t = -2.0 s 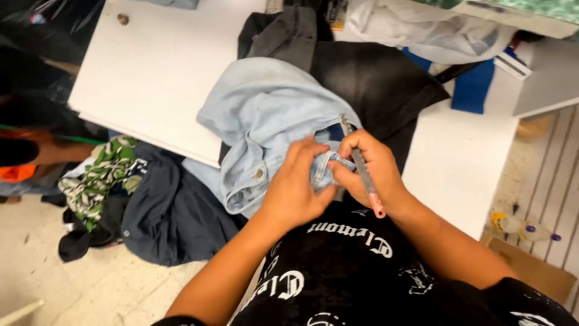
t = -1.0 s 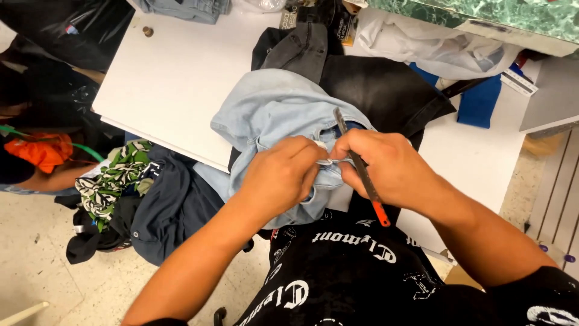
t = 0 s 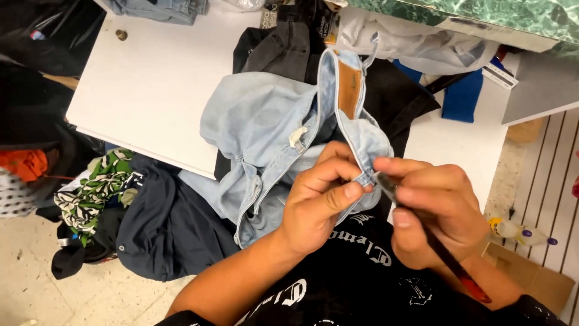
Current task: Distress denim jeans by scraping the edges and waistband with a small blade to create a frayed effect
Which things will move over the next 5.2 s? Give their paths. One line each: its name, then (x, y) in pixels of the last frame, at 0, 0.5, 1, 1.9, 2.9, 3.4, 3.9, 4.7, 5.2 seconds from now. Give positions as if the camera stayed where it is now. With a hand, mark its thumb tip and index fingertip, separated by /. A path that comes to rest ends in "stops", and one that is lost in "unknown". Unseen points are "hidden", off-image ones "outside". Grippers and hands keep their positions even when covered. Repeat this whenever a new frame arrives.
light blue denim jeans: (285, 136) (293, 144) (295, 144) (297, 143) (268, 137) (257, 146) (284, 111) (272, 139) (265, 124)
thin metal blade with red end: (432, 239) (430, 245) (428, 251) (424, 242) (331, 98) hidden hidden (350, 147) (362, 155)
left hand: (358, 186)/(368, 187) (379, 218)/(384, 209) (383, 221)/(386, 214) (385, 217)/(387, 208) (296, 215)/(295, 202) (352, 187)/(352, 176) (336, 138)/(332, 119) (272, 135)/(271, 119) (307, 149)/(293, 142)
right hand: (400, 210)/(402, 191) (399, 223)/(421, 221) (413, 235)/(426, 235) (409, 222)/(424, 226) (329, 113)/(330, 112) unknown

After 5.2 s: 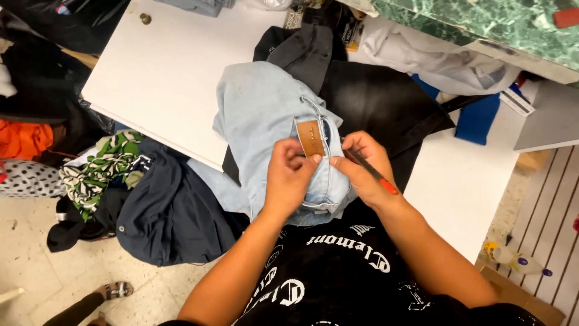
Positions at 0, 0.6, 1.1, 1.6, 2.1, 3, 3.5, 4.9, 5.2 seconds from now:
light blue denim jeans: (276, 127) (268, 136) (272, 139) (263, 144) (266, 139) (277, 144) (282, 143) (280, 140) (275, 142)
thin metal blade with red end: (369, 169) (354, 170) (381, 232) (379, 238) (375, 225) (405, 251) (397, 238) (371, 181) (387, 195)
left hand: (315, 157)/(302, 149) (308, 167)/(301, 181) (311, 184)/(311, 201) (321, 205)/(330, 210) (331, 196)/(334, 209) (327, 216)/(334, 228) (332, 214)/(330, 227) (319, 204)/(328, 196) (333, 208)/(336, 176)
right hand: (331, 158)/(344, 148) (321, 171)/(335, 157) (349, 221)/(332, 207) (341, 221)/(356, 217) (342, 204)/(354, 207) (372, 238)/(386, 232) (365, 224)/(370, 226) (329, 187)/(331, 181) (351, 193)/(349, 188)

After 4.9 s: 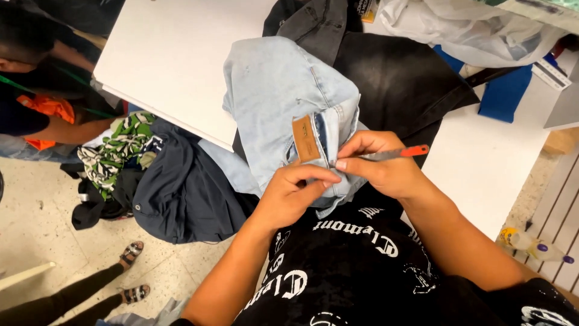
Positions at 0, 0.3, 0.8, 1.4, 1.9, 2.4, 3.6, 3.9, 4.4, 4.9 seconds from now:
light blue denim jeans: (289, 113) (284, 114) (298, 113) (299, 107) (298, 104) (298, 106) (299, 110) (296, 107) (298, 112) (296, 111)
thin metal blade with red end: (385, 156) (401, 170) (412, 180) (419, 172) (417, 177) (406, 174) (417, 170) (416, 167) (412, 170) (416, 172)
left hand: (329, 180)/(339, 171) (344, 183)/(347, 149) (357, 183)/(364, 140) (360, 173)/(371, 127) (347, 152)/(373, 99) (342, 153)/(369, 96) (361, 171)/(368, 111) (363, 169)/(371, 106) (360, 167)/(369, 101) (349, 168)/(366, 108)
right hand: (340, 163)/(342, 156) (363, 168)/(361, 163) (378, 173)/(377, 169) (381, 166)/(379, 162) (387, 166)/(387, 162) (375, 164)/(375, 161) (381, 159)/(380, 153) (382, 159)/(379, 153) (379, 160)/(376, 156) (387, 166)/(385, 162)

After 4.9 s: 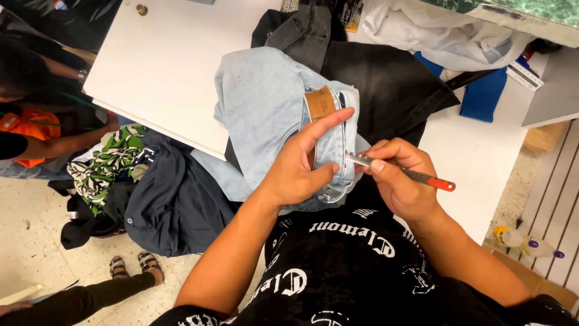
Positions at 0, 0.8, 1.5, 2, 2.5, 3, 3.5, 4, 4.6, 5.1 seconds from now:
light blue denim jeans: (282, 118) (281, 117) (278, 116) (277, 117) (276, 116) (275, 122) (279, 126) (280, 129) (293, 115) (276, 120)
thin metal blade with red end: (401, 171) (390, 185) (392, 175) (385, 190) (382, 188) (395, 146) (362, 157) (354, 157) (330, 224) (387, 235)
left hand: (337, 170)/(349, 112) (328, 163)/(342, 102) (333, 151)/(348, 104) (337, 149)/(346, 105) (340, 144)/(342, 103) (339, 159)/(332, 99) (298, 162)/(276, 160) (306, 174)/(315, 184) (370, 148)/(370, 157) (312, 144)/(322, 172)
right hand: (372, 167)/(371, 163) (360, 174)/(360, 172) (360, 168)/(360, 164) (358, 179)/(360, 179) (351, 178)/(354, 178) (373, 135)/(366, 134) (330, 141)/(342, 137) (328, 147)/(343, 148) (340, 246)/(328, 240) (359, 217)/(360, 215)

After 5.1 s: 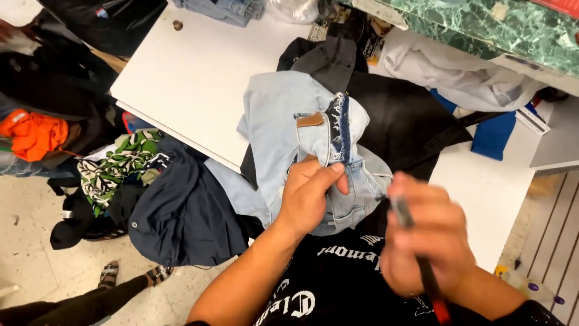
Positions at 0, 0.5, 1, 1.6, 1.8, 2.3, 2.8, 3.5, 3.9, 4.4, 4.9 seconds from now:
light blue denim jeans: (308, 140) (304, 139) (307, 141) (313, 141) (314, 144) (313, 145) (313, 148) (317, 146) (315, 147) (320, 146) (322, 148)
thin metal blade with red end: (420, 258) (406, 223) (413, 225) (428, 221) (432, 217) (422, 221) (425, 211) (428, 216) (432, 218) (433, 217) (434, 214)
left hand: (341, 165)/(347, 193) (336, 174)/(334, 207) (341, 188)/(337, 218) (346, 190)/(333, 218) (346, 192)/(336, 220) (344, 191)/(338, 220) (342, 194)/(345, 218) (344, 197)/(346, 222) (340, 200)/(345, 221) (341, 208)/(349, 232) (336, 210)/(346, 236)
right hand: (391, 239)/(393, 236) (381, 199)/(371, 193) (373, 206)/(389, 200) (386, 200)/(397, 201) (391, 202)/(407, 199) (380, 199)/(390, 200) (379, 197)/(396, 191) (385, 199)/(397, 196) (378, 199)/(393, 195) (391, 205)/(407, 197) (395, 203)/(407, 195)

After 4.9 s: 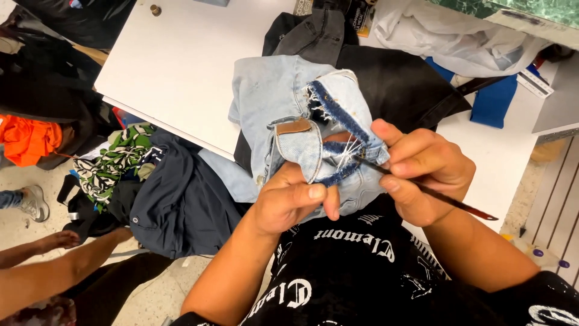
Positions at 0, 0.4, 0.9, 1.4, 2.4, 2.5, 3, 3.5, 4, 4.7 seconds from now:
light blue denim jeans: (305, 127) (305, 126) (309, 126) (304, 126) (305, 125) (306, 125) (304, 125) (293, 121) (292, 130) (294, 128)
thin metal blade with red end: (425, 188) (419, 191) (431, 196) (420, 197) (429, 201) (421, 204) (416, 198) (405, 196) (379, 184) (360, 155)
left hand: (322, 192)/(335, 217) (325, 197)/(337, 219) (321, 203)/(336, 224) (318, 203)/(334, 222) (310, 203)/(328, 222) (308, 204)/(326, 224) (307, 207)/(326, 227) (327, 179)/(345, 184) (283, 176)/(262, 145) (291, 176)/(275, 158)
right hand: (385, 180)/(397, 171) (379, 182)/(392, 173) (393, 189)/(403, 180) (382, 190)/(390, 180) (390, 196)/(398, 186) (382, 196)/(389, 187) (373, 188)/(382, 180) (363, 186)/(364, 178) (337, 182)/(339, 178) (327, 153)/(322, 147)

